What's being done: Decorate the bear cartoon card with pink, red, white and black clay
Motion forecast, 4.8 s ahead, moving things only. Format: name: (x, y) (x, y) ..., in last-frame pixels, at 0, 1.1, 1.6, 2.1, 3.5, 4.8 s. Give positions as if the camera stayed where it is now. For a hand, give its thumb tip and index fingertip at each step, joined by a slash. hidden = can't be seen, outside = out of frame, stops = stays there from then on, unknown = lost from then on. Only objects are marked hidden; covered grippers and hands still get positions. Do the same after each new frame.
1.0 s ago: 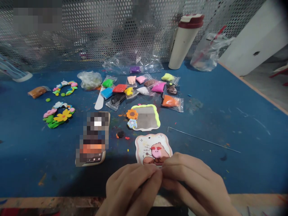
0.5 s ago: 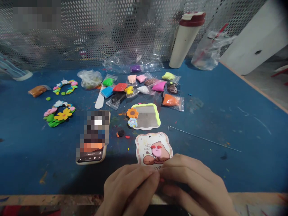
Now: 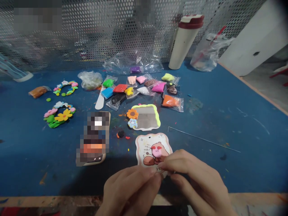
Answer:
small red clay piece: (159, 170) (162, 174) hidden hidden (168, 174) hidden
right hand: (170, 174)/(159, 172) (159, 184)/(156, 181) (154, 190)/(157, 188) (158, 177)/(164, 183) (168, 172)/(165, 172) (168, 167)/(159, 161)

